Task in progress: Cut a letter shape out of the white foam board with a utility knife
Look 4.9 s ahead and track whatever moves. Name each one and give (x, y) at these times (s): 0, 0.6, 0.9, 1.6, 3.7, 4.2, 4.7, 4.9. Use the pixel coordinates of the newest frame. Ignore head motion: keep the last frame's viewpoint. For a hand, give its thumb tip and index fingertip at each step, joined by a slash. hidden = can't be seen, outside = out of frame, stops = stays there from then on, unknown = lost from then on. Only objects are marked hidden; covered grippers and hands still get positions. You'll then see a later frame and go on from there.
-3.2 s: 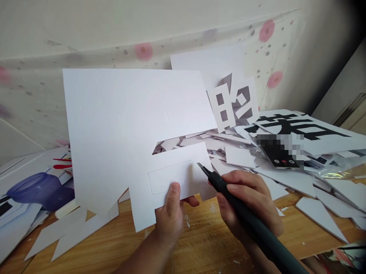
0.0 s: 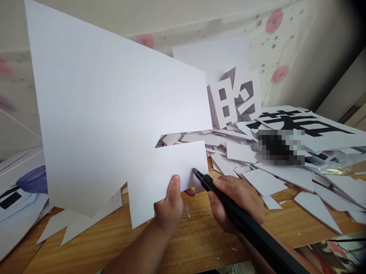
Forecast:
large notched white foam board: (127, 122) (122, 122) (103, 131) (125, 126) (136, 120) (138, 119) (116, 124) (127, 123)
black utility knife: (240, 218) (251, 220) (238, 192) (221, 188) (225, 197) stops
left hand: (175, 176)/(184, 183) (175, 176)/(182, 181) (162, 165)/(169, 169) (173, 166)/(168, 161) (180, 170)/(173, 169) (180, 171)/(170, 165) (174, 167)/(169, 164) (178, 169)/(175, 170)
right hand: (215, 192)/(214, 186) (218, 194)/(218, 185) (221, 171)/(214, 163) (220, 175)/(214, 172) (187, 170)/(194, 151) (189, 169)/(195, 151) (262, 142)/(258, 142) (297, 153)/(290, 156)

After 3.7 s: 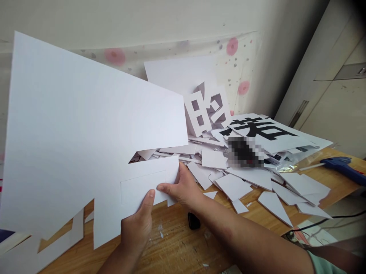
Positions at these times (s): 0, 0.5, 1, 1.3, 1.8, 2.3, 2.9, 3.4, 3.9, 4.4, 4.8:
large notched white foam board: (97, 139) (99, 138) (69, 146) (86, 143) (92, 141) (98, 142) (104, 139) (106, 139) (108, 139) (127, 135) (131, 137)
left hand: (150, 187)/(145, 187) (150, 189)/(141, 182) (141, 186)/(138, 182) (147, 187)/(146, 188) (149, 186)/(147, 186) (156, 192)/(150, 187) (157, 188)/(150, 187) (155, 186)/(149, 188) (155, 189)/(150, 191) (158, 189)/(157, 185) (156, 188)/(157, 182)
right hand: (156, 188)/(167, 165) (159, 186)/(168, 165) (227, 151)/(225, 151) (257, 158)/(253, 161) (257, 157)/(252, 159) (167, 189)/(173, 166) (164, 184)/(172, 166) (162, 185)/(173, 167) (163, 185)/(173, 166) (165, 182)/(174, 167) (164, 181)/(173, 167)

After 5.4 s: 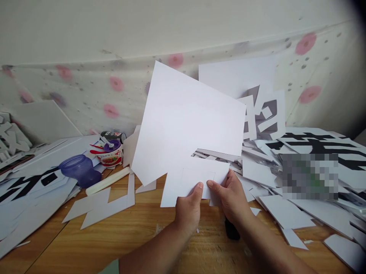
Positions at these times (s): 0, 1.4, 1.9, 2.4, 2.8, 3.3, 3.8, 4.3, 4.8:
large notched white foam board: (184, 133) (199, 132) (196, 133) (200, 129) (196, 133) (197, 135) (203, 140) (207, 142) (208, 139)
left hand: (199, 182)/(196, 174) (203, 185)/(208, 187) (201, 182)/(204, 179) (205, 180)/(197, 164) (209, 181)/(196, 162) (211, 184)/(199, 162) (212, 189)/(201, 163) (207, 181)/(196, 164) (206, 182)/(197, 164)
right hand: (209, 179)/(216, 169) (211, 179)/(219, 169) (210, 179)/(219, 170) (219, 178)/(220, 168) (220, 177)/(218, 168) (222, 177)/(216, 170) (224, 172)/(218, 170) (224, 174)/(221, 172) (224, 176)/(220, 173)

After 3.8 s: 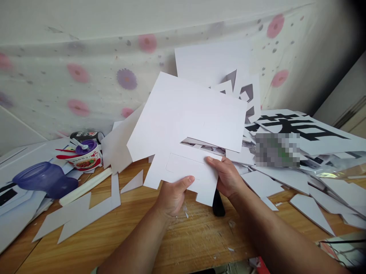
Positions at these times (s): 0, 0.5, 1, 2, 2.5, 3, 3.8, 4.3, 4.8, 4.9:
large notched white foam board: (183, 128) (187, 130) (188, 127) (189, 123) (177, 133) (195, 199) (204, 199) (197, 197) (200, 199) (201, 200)
black utility knife: (217, 201) (217, 201) (217, 201) (217, 201) (213, 188) (316, 227) (214, 228) (211, 236) stops
left hand: (195, 175)/(184, 152) (190, 169)/(180, 154) (189, 170)/(180, 154) (179, 165)/(173, 149) (147, 162)/(152, 156) (165, 227)/(166, 213) (175, 220)/(181, 192) (177, 238)/(185, 193) stops
right hand: (205, 157)/(200, 156) (205, 159)/(203, 158) (205, 161)/(203, 159) (202, 163)/(201, 161) (211, 198)/(209, 179) (305, 223)/(294, 202) (229, 248)/(210, 222) (226, 256)/(199, 231) (227, 264)/(194, 235) (235, 262)/(195, 233)

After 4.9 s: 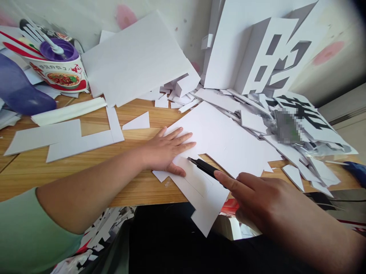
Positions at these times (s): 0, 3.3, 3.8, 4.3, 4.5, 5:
large notched white foam board: (215, 151) (223, 141) (214, 134) (207, 131) (201, 132) (197, 135)
black utility knife: (222, 177) (341, 198) outside outside (288, 191) (265, 189)
left hand: (188, 176)/(195, 143) (187, 149)/(172, 141) (191, 156)/(184, 146) (206, 178)/(211, 166) (210, 204)/(216, 172) (205, 188)/(218, 174)
right hand: (249, 196)/(215, 174) outside/(355, 196) outside (335, 192)/(311, 169) (274, 188)/(267, 170) (252, 182)/(249, 169)

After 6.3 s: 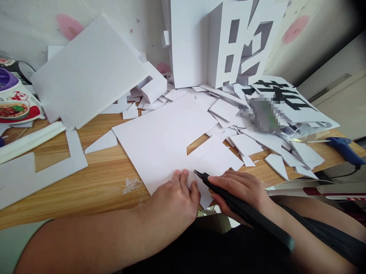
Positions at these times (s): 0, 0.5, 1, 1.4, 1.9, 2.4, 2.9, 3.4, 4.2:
large notched white foam board: (170, 145) (172, 144) (171, 144) (169, 143) (169, 142) (171, 142) (172, 142) (171, 136) (154, 137)
black utility knife: (240, 207) (257, 215) (293, 145) (263, 160) (262, 159) (259, 161) (272, 168) (288, 174) (279, 168)
left hand: (186, 203)/(195, 182) (184, 201)/(195, 181) (199, 213)/(207, 188) (200, 214)/(204, 190) (200, 212)/(206, 186) (202, 198)/(206, 186) (197, 190)/(207, 185) (204, 168)/(207, 142) (197, 158)/(190, 149)
right hand: (216, 193)/(209, 182) (228, 199)/(218, 190) (265, 150)/(261, 138) (238, 158)/(234, 148) (239, 157)/(233, 146) (238, 160)/(231, 150) (246, 167)/(239, 156) (257, 171)/(250, 160) (255, 155)/(253, 140)

